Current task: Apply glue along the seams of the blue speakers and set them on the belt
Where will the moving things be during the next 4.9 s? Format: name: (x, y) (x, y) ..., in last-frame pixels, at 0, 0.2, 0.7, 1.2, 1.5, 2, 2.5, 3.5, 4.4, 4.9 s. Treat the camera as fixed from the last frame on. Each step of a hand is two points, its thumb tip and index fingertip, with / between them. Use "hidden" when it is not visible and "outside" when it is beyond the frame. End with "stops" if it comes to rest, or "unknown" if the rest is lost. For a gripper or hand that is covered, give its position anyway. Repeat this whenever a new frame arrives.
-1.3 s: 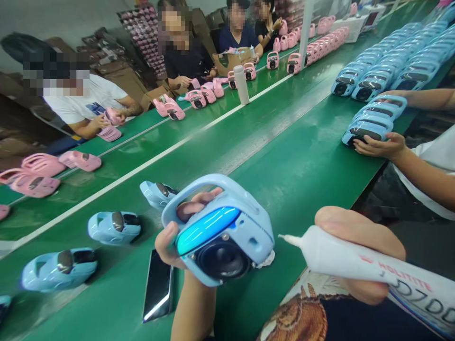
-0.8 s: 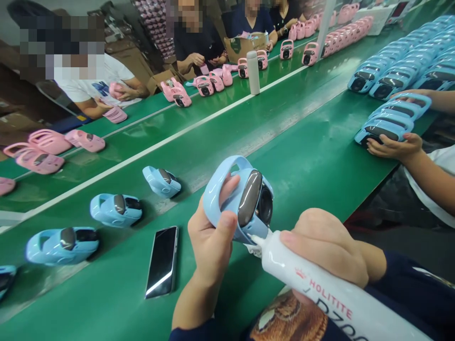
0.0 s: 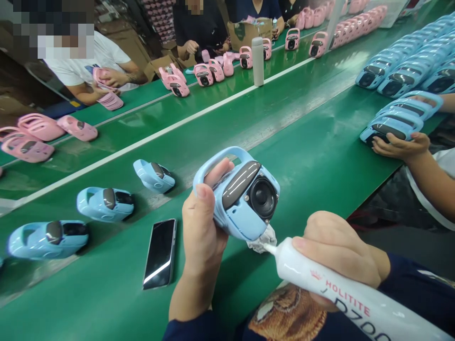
light blue speaker: (238, 196) (236, 196) (186, 144) (182, 143) (171, 144) stops
white glue tube: (335, 288) (333, 286) (333, 220) (333, 200) (313, 192) (308, 191) stops
left hand: (193, 180)/(226, 164) (193, 182)/(226, 164) (209, 144)/(206, 140) (202, 152)/(197, 147) (213, 182)/(209, 178) (224, 191)/(226, 182) (221, 190)/(225, 181) (223, 191)/(225, 181) (211, 189)/(200, 167) (178, 271)/(159, 205)

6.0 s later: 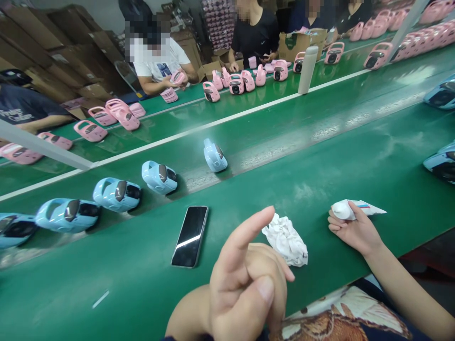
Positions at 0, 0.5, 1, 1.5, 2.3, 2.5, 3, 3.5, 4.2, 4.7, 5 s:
left hand: (271, 280)/(271, 210) (265, 274)/(272, 216) (270, 282)/(281, 228) (271, 286)/(289, 236) (275, 288)/(300, 259) (279, 286)/(303, 262) (282, 293)/(303, 264) (289, 299)/(308, 255) (281, 293)/(289, 218) (270, 289)/(294, 213) (269, 273)/(297, 208)

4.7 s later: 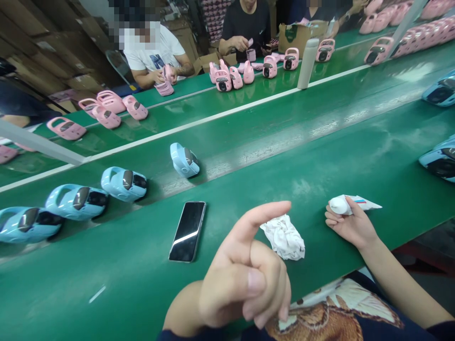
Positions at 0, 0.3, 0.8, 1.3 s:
left hand: (267, 284)/(292, 207) (265, 268)/(295, 202) (270, 259)/(296, 210) (204, 225)/(177, 212)

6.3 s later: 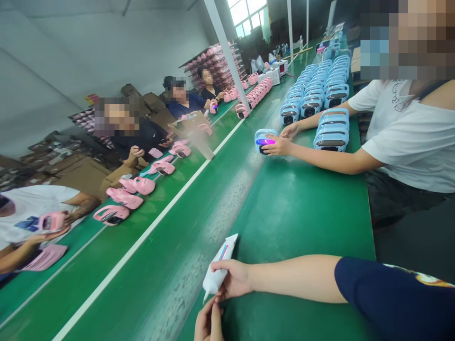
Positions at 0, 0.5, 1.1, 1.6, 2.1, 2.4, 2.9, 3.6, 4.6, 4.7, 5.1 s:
white glue tube: (220, 265) (219, 266) (220, 265) (220, 266) (230, 261) (231, 251) (230, 240) (238, 222) (244, 217) stops
left hand: (215, 302)/(215, 298) (214, 300)/(215, 297) (215, 300)/(216, 297) (218, 304)/(217, 299) (223, 299)/(223, 297) (220, 300)/(221, 297) (214, 306)/(213, 310) (211, 309)/(203, 305) unknown
right hand: (206, 265)/(206, 283) (206, 264)/(205, 283) (208, 263)/(207, 282) (203, 268)/(201, 282) (215, 265)/(212, 275) (217, 255)/(225, 267) (223, 241)/(230, 246) (230, 218)/(238, 228) (237, 214)/(239, 222) (237, 215)/(236, 223) (239, 218)/(233, 225)

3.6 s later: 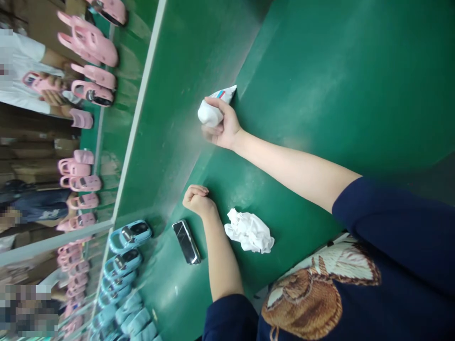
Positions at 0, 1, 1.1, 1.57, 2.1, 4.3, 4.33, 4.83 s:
white glue tube: (215, 106) (224, 99) (224, 100) (227, 101) (227, 106) outside outside outside
light blue speaker: outside outside outside outside outside outside outside (250, 4)
right hand: (203, 97)/(215, 116) (214, 92)/(213, 105) (213, 94)/(210, 106) (215, 99)/(206, 109) (218, 92)/(211, 109) unknown

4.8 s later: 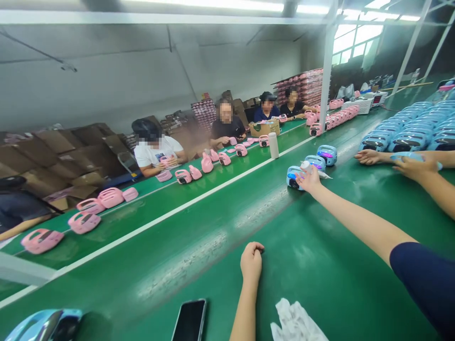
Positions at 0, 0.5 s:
white glue tube: (313, 170) (296, 175)
light blue speaker: (296, 178) (294, 190)
left hand: (262, 243)/(261, 244) (259, 238)/(255, 230)
right hand: (305, 163)/(299, 164) (291, 168)/(288, 173)

